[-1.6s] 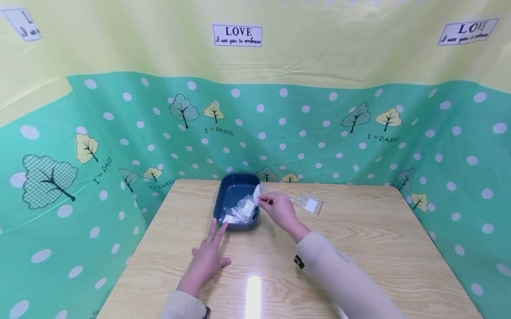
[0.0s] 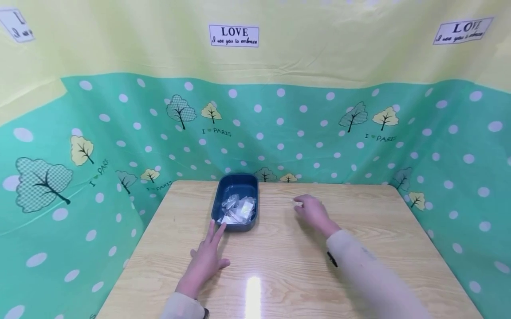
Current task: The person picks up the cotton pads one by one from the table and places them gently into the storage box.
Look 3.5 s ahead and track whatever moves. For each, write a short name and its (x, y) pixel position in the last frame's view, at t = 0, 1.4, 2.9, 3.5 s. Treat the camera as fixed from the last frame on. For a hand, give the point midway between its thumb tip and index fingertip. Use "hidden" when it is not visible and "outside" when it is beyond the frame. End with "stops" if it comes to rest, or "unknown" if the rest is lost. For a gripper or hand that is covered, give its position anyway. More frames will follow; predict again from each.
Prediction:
cotton pad in clear wrapper: hidden (306, 204) (256, 185) (250, 193)
right hand: (292, 205) (314, 215) (257, 197) (260, 201)

